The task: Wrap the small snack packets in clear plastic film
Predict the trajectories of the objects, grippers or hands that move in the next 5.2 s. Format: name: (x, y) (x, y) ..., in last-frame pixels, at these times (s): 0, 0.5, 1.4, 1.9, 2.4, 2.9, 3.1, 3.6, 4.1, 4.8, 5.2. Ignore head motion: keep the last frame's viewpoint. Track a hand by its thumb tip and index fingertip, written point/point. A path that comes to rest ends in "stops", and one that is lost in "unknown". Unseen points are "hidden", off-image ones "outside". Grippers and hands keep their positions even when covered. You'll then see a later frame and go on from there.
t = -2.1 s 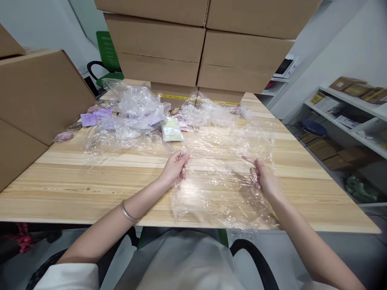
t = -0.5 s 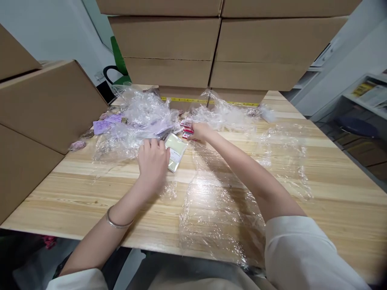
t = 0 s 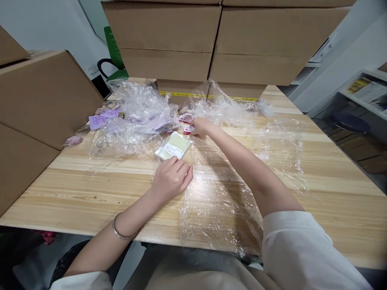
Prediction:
clear plastic film sheet: (219, 201) (232, 202) (225, 179) (229, 177) (226, 175) (226, 178) (227, 180) (226, 179) (228, 185) (228, 182) (231, 181)
red and white snack packet: (189, 129) (224, 179) (229, 196) (229, 196) (228, 190) (224, 192) (226, 193) (227, 184) (227, 186) (226, 181) (232, 183)
left hand: (191, 168)/(187, 175) (174, 205)/(200, 205) (193, 191)/(188, 201) (203, 201)/(213, 194) (195, 185)/(198, 184) (196, 180)/(193, 180) (202, 200)/(213, 189) (202, 173)/(201, 173) (202, 175)/(206, 174) (205, 172)/(210, 163) (226, 194)/(231, 178)
right hand: (189, 135)/(193, 131) (222, 187)/(220, 175) (272, 206)/(270, 209) (270, 207)/(268, 188) (273, 200)/(262, 196) (269, 197)/(272, 196) (266, 221)/(255, 203) (265, 189)/(261, 185) (271, 191)/(259, 186) (263, 185)/(268, 180) (269, 193)/(258, 180)

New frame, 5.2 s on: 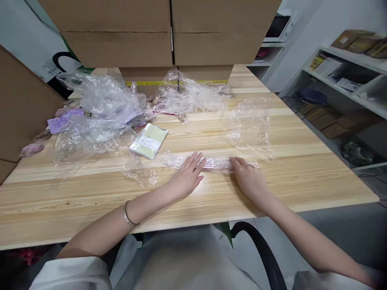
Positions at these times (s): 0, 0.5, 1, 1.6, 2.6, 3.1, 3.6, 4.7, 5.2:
clear plastic film sheet: (210, 164) (197, 162) (182, 164) (203, 159) (199, 158) (245, 114) hidden (226, 92) (226, 92)
red and white snack packet: (209, 165) (197, 163) (188, 164) (203, 160) (199, 158) (245, 114) hidden (226, 92) (226, 92)
clear plastic film sheet: (187, 95) (187, 95) (187, 95) (187, 95) (187, 95) (187, 95) (187, 95) (182, 181) (177, 185)
left hand: (203, 176)/(206, 161) (191, 171)/(197, 153) (171, 165)/(172, 160) (198, 163)/(205, 157) (200, 167)/(202, 143) (191, 161)/(192, 152) (179, 159)/(182, 152) (151, 141)/(167, 140) unknown
right hand: (240, 168)/(231, 158) (204, 166)/(196, 158) (194, 171)/(185, 161) (198, 164)/(200, 146) (208, 164)/(199, 157) (247, 113)/(252, 118) unknown

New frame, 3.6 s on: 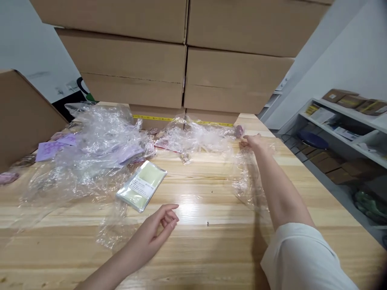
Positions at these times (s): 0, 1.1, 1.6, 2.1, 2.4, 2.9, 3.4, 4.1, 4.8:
clear plastic film sheet: (192, 137) (175, 258) (167, 273) (226, 262) (227, 253) (220, 247) (227, 243) (225, 237) (223, 245)
left hand: (175, 222)/(179, 210) (142, 203)/(164, 193) unknown

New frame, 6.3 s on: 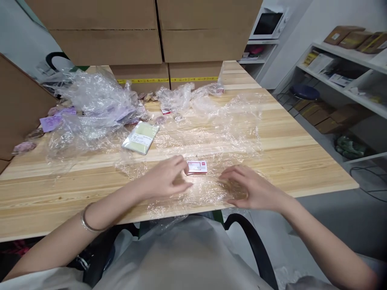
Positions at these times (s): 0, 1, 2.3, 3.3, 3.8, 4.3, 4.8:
clear plastic film sheet: (198, 173) (200, 155) (196, 153) (195, 149) (194, 148) (192, 147) (190, 150)
red and white snack packet: (197, 167) (197, 167) (196, 170) (194, 160) (191, 159) (190, 152) (186, 155)
left hand: (194, 186)/(189, 176) (172, 158)/(168, 155) (169, 165)/(174, 169) (161, 159)/(167, 163) (165, 163)/(172, 153) (169, 153)/(173, 155) (168, 154)/(172, 148)
right hand: (227, 194)/(218, 179) (229, 157)/(226, 155) (223, 166)/(215, 167) (222, 159)/(217, 159) (220, 160)/(218, 151) (213, 148)/(221, 157) (207, 148)/(215, 148)

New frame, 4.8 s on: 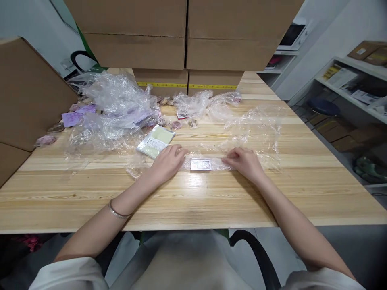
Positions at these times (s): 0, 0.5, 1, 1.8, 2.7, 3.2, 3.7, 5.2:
clear plastic film sheet: (204, 160) (205, 167) (215, 165) (185, 161) (202, 164) (256, 97) hidden (250, 96)
red and white snack packet: (201, 164) (202, 166) (209, 165) (194, 162) (203, 165) (256, 96) hidden (250, 96)
clear plastic film sheet: (193, 104) (193, 104) (193, 104) (193, 104) (193, 104) (193, 104) (193, 104) (209, 140)
left hand: (183, 161)/(187, 156) (185, 163)/(190, 161) (208, 187)/(210, 167) (173, 165)/(175, 163) (202, 167)/(206, 157) (185, 156)/(188, 153) (187, 158)/(189, 153) (167, 140)/(178, 141)
right hand: (224, 159)/(231, 160) (224, 163)/(228, 171) (217, 176)/(223, 177) (197, 171)/(189, 161) (211, 173)/(206, 160) (259, 84)/(259, 86) unknown

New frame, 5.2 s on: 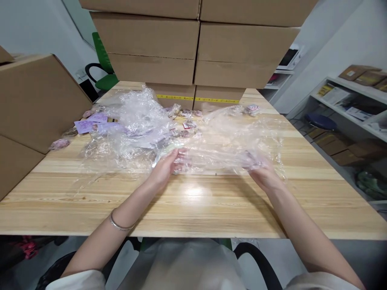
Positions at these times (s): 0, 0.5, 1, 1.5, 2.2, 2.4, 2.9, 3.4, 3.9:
clear plastic film sheet: (215, 149) (206, 175) (191, 186) (196, 204) (224, 185) (214, 189) (214, 195) (211, 194) (211, 191)
left hand: (178, 148)/(188, 149) (189, 141)/(192, 160) (180, 153)/(176, 154) (189, 139)/(192, 146) (187, 150)/(186, 149) (177, 146)/(174, 138) (205, 201)/(201, 174) (201, 202)/(200, 176) (200, 203)/(200, 175)
right hand: (245, 165)/(241, 154) (264, 147)/(253, 134) (224, 173)/(224, 171) (239, 199)/(221, 187) (255, 160)/(263, 145) (255, 161)/(270, 141) (192, 136)/(198, 124) (187, 129)/(190, 123) (195, 131)/(198, 122)

